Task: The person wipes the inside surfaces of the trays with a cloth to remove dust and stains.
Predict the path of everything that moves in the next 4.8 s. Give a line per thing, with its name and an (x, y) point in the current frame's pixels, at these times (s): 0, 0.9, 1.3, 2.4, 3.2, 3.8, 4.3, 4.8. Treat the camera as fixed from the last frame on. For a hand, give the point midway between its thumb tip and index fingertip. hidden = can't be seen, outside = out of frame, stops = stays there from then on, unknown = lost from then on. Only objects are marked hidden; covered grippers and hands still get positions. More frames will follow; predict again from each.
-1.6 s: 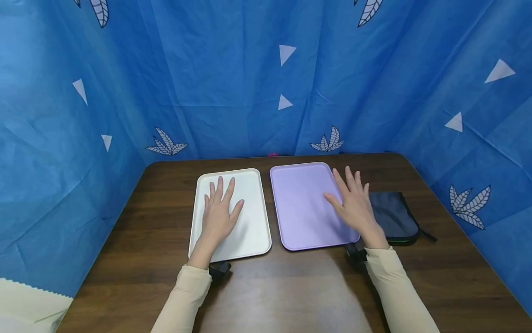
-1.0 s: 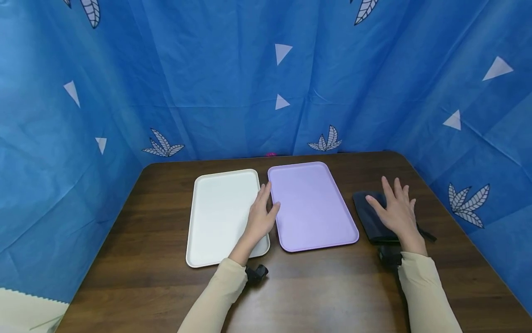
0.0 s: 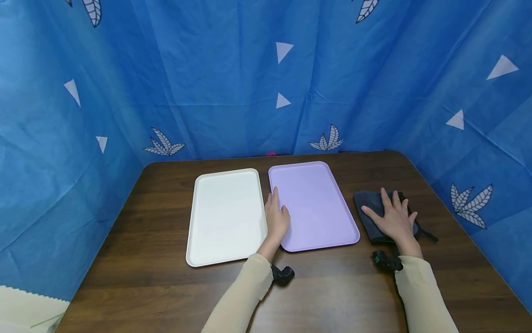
purple plastic tray: (312, 204) (314, 204) (315, 205) (314, 207) (313, 208) (308, 196) (302, 188) (289, 182)
dark gray folded cloth: (385, 216) (385, 216) (385, 216) (380, 215) (378, 214) (379, 212) (387, 190) (361, 156)
left hand: (278, 198) (277, 203) (277, 201) (281, 200) (280, 197) (272, 185) (263, 176) (248, 171)

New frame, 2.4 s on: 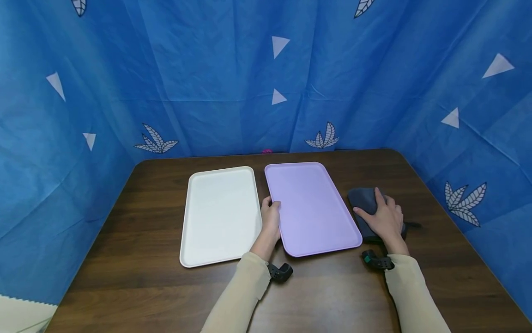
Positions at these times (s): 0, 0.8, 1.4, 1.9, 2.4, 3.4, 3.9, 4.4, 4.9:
purple plastic tray: (310, 206) (310, 207) (304, 195) (299, 187) (285, 181) stops
dark gray folded cloth: (377, 214) (375, 213) (376, 210) (385, 189) (361, 156) (311, 143) (301, 144) (280, 148) (269, 153)
left hand: (277, 199) (276, 196) (268, 184) (259, 175) (244, 170) stops
right hand: (369, 199) (369, 197) (378, 193) (390, 167) (362, 127) (307, 114) (295, 118) (274, 121) (260, 126)

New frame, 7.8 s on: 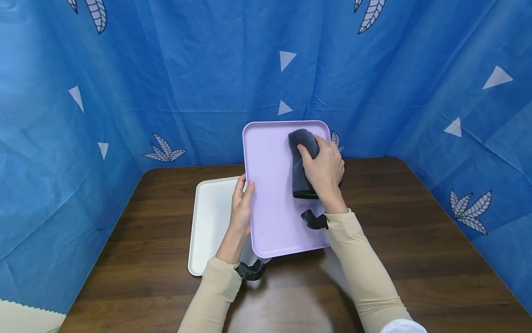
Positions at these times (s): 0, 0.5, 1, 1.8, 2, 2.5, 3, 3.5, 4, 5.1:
dark gray folded cloth: (311, 165) (291, 170) (277, 178) (291, 175) (299, 173) (319, 169) (325, 170) (320, 171) (300, 179) (283, 187)
right hand: (306, 139) (282, 144) (263, 151) (280, 148) (289, 147) (313, 145) (321, 145) (315, 146) (291, 153) (268, 161)

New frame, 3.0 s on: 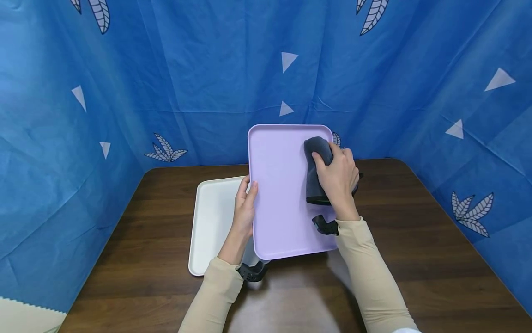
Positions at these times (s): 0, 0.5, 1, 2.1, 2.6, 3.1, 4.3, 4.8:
dark gray folded cloth: (326, 171) (321, 172) (301, 179) (284, 188) (303, 183) (326, 182) (317, 185) (298, 188)
right hand: (322, 146) (317, 147) (293, 153) (270, 162) (293, 158) (321, 157) (314, 161) (291, 163)

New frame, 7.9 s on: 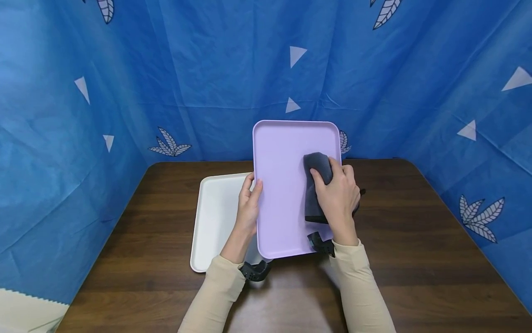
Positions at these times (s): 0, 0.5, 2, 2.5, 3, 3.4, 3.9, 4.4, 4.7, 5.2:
dark gray folded cloth: (325, 189) (306, 197) (321, 191) (333, 191) (328, 192) (311, 198) (292, 208) (289, 210) (292, 208) (321, 204)
right hand: (321, 163) (295, 171) (316, 167) (329, 167) (323, 168) (302, 172) (277, 183) (273, 186) (277, 184) (310, 178)

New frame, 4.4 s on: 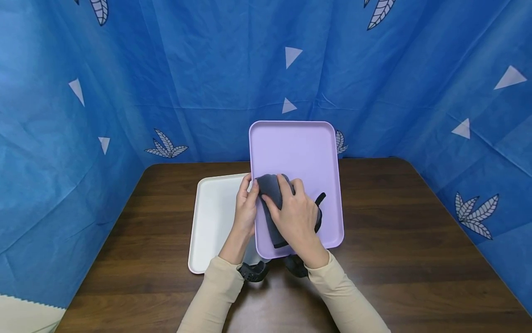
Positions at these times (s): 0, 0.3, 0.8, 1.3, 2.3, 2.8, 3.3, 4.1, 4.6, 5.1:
dark gray folded cloth: (286, 210) (289, 208) (318, 203) (332, 200) (307, 207) (291, 217) (292, 218) (321, 213) (331, 207) (330, 208)
right hand: (269, 186) (274, 184) (306, 178) (324, 175) (294, 183) (273, 194) (275, 195) (309, 188) (324, 184) (321, 185)

